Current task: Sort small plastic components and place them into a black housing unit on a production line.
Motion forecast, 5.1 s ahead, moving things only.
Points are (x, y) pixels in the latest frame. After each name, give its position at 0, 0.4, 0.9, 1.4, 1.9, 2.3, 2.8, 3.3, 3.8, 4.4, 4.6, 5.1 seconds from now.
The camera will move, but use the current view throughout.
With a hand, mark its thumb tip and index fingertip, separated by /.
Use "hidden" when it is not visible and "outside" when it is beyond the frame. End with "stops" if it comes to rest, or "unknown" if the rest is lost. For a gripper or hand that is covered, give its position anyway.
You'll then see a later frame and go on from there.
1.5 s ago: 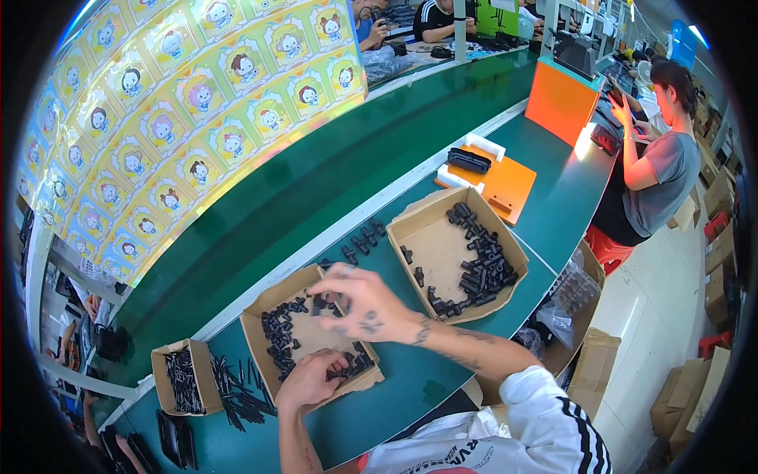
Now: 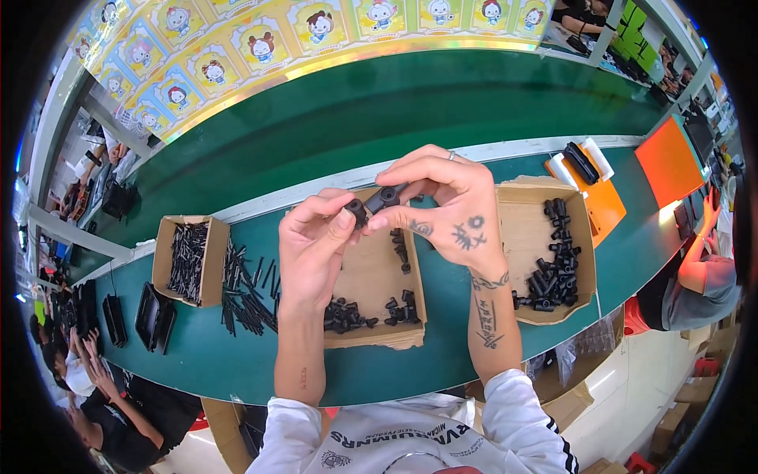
black plastic T-shaped connector: (383, 199) (374, 202) (359, 198) (349, 193) (351, 192) (351, 204) (369, 189) (351, 174) (351, 172) (362, 189) (361, 191) (367, 194)
small black plastic plug: (355, 212) (342, 205) (325, 208) (315, 200) (317, 207) (328, 213) (353, 195) hidden hidden hidden hidden hidden
small black plastic plug: hidden hidden hidden hidden hidden hidden hidden (344, 204) (352, 201) (386, 176) hidden hidden
left hand: (343, 212)/(348, 200) (322, 211)/(331, 191) (311, 212)/(318, 193) (294, 203)/(304, 185) (300, 203)/(309, 189) (309, 212)/(320, 198) (358, 204)/(355, 185) (335, 187)/(344, 177) (326, 186)/(340, 175) (349, 205)/(335, 187) (347, 206)/(335, 193) (353, 221)/(354, 207)
right hand: (372, 222)/(380, 182) (359, 228)/(375, 188) (351, 212)/(359, 192) (348, 214)/(350, 181) (350, 213)/(354, 179) (347, 225)/(354, 194) (377, 178)/(368, 178) (370, 173)/(374, 163) (362, 210)/(360, 185) (398, 171)/(389, 173) (383, 181)/(377, 180) (356, 237)/(367, 156)

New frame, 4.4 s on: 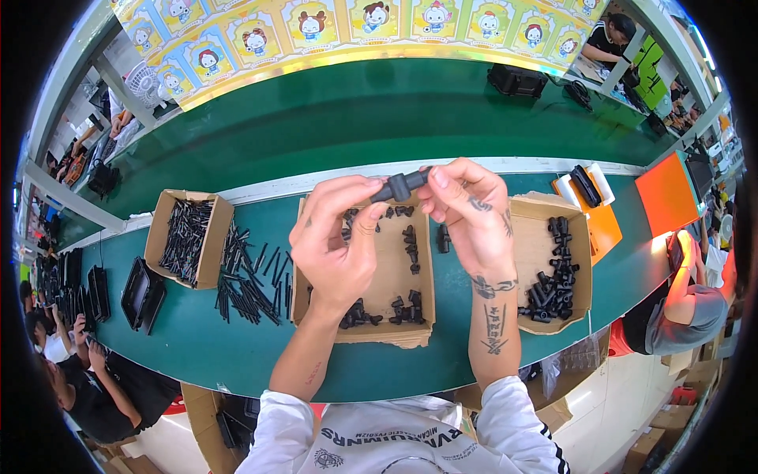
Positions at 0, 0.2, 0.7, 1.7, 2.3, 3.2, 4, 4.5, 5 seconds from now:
black plastic T-shaped connector: (399, 186) (397, 188) (405, 191) (362, 227) (356, 229) (383, 237) (469, 228) (469, 230) (464, 233)
left hand: (382, 200)/(373, 180) (378, 201)/(373, 186) (384, 217)/(396, 202) (337, 178)/(369, 209) (330, 175)/(359, 209) (368, 182)/(391, 216) (390, 252)/(388, 242) (385, 263)/(389, 237) (338, 258)/(347, 229)
right hand: (437, 173)/(426, 174) (421, 180)/(412, 180) (388, 232)/(409, 154) (370, 278)/(369, 244) (367, 273)/(363, 244) (390, 272)/(385, 237) (474, 242)/(472, 215) (474, 249)/(465, 217) (551, 265)/(557, 256)

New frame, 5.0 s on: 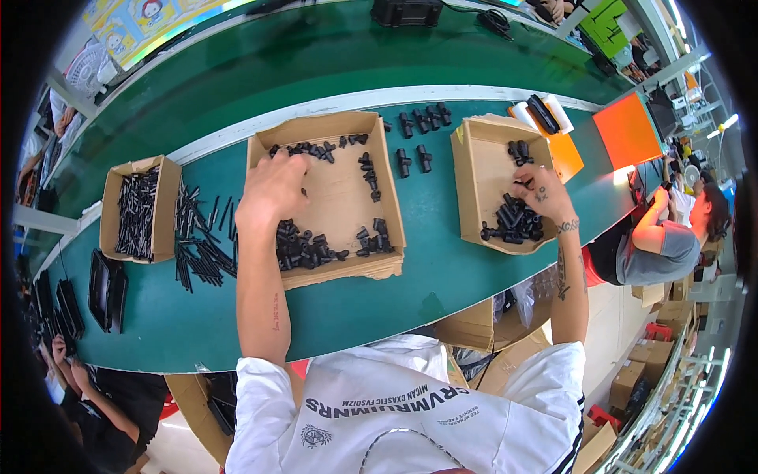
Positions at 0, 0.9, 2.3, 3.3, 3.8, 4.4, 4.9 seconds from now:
black plastic T-shaped connector: hidden hidden hidden (500, 191) (419, 143) (381, 139) (368, 129)
black housing with green HME logo: hidden (254, 45) (437, 319) (405, 290) stops
small black plastic plug: hidden hidden (308, 184) (359, 151) (371, 137) (359, 137) hidden
left hand: (294, 198)/(300, 168) (316, 221)/(325, 207) (314, 201)/(323, 187) (352, 133)/(358, 144) (350, 120)/(355, 124) (366, 141)/(358, 130) (346, 123)/(342, 124)
right hand: (515, 189)/(521, 180) (509, 195)/(509, 182) (471, 268)/(465, 273) (502, 198)/(503, 191) (411, 163)/(421, 119) (373, 158)/(386, 114) (376, 151)/(391, 121)

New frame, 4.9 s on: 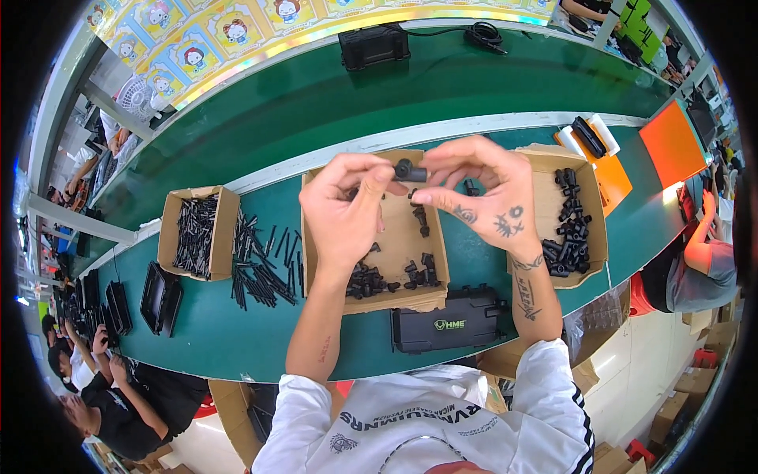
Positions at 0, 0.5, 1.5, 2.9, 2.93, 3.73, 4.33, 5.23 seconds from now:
black plastic T-shaped connector: (409, 172) (375, 153) (423, 189) (435, 190) (437, 193) (445, 251) (443, 206) (429, 214)
small black plastic plug: hidden (377, 200) (458, 189) (457, 202) (457, 202) hidden hidden hidden
left hand: (388, 166)/(386, 166) (348, 153)/(391, 156) (409, 196)/(389, 177) (402, 180)/(396, 172) (405, 183)/(401, 175) (426, 224)/(399, 206) (459, 248)/(409, 180) (417, 167)/(443, 196)
right hand: (416, 193)/(430, 164) (391, 215)/(385, 193) (440, 206)/(457, 173) (462, 171)/(457, 164) (463, 179)/(460, 162) (449, 299)/(430, 209) (448, 266)/(426, 158) (437, 252)/(428, 213)

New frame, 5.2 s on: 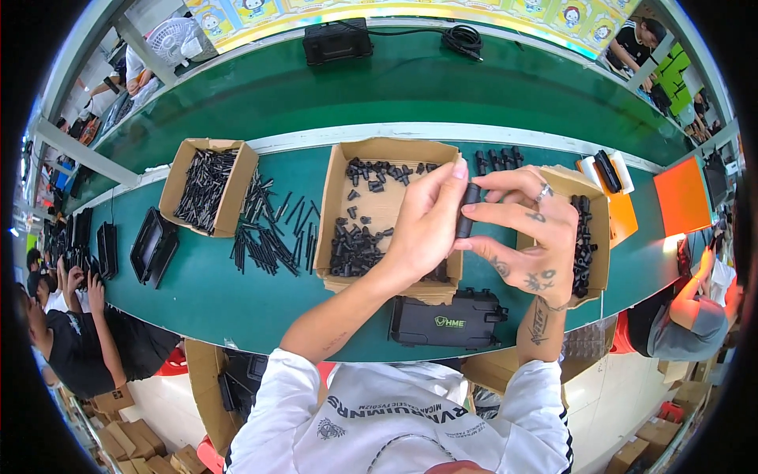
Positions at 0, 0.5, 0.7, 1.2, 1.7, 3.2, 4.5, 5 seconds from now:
black plastic T-shaped connector: (467, 210) (499, 213) (528, 201) (517, 199) (518, 196) (455, 247) (507, 197) (514, 193)
left hand: (463, 163)/(480, 196) (473, 173)/(478, 194) (449, 216)/(442, 204) (399, 266)/(395, 251) (395, 272)/(397, 260) (442, 202)/(459, 236) (442, 207)/(441, 206) (399, 248)/(393, 230)
right hand: (466, 248)/(470, 208) (498, 241)/(508, 187) (526, 223)/(531, 184) (518, 216)/(515, 190) (517, 211)/(517, 184) (464, 282)/(468, 258) (510, 221)/(502, 178) (517, 210)/(508, 177)

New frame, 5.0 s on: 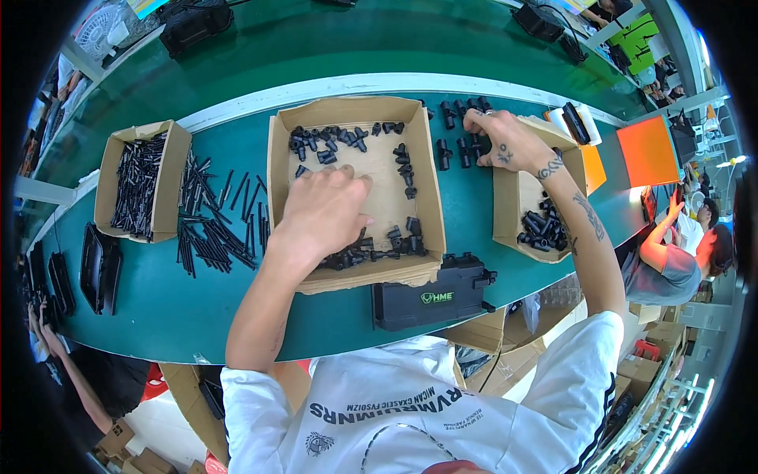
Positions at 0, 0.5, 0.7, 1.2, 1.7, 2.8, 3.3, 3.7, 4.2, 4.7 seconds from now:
black plastic T-shaped connector: hidden hidden hidden hidden (544, 211) (399, 162) (415, 180) (391, 146) (373, 124) (379, 131)
left hand: (364, 218)/(354, 198) (336, 207)/(333, 158) (335, 207)/(332, 157) (323, 201)/(329, 153) (328, 214)/(337, 196) (359, 166)/(381, 122) (400, 201)/(405, 160) (366, 151)/(369, 142) (349, 122)/(341, 124) (355, 129)/(340, 131)
right hand: (485, 164)/(474, 129) (489, 165)/(477, 129) (490, 165)/(477, 129) (505, 151)/(505, 127) (536, 222)/(542, 206) (406, 177)/(409, 142) (432, 192)/(439, 173) (419, 172)/(421, 143) (379, 162)/(376, 156) (415, 139)/(439, 125)

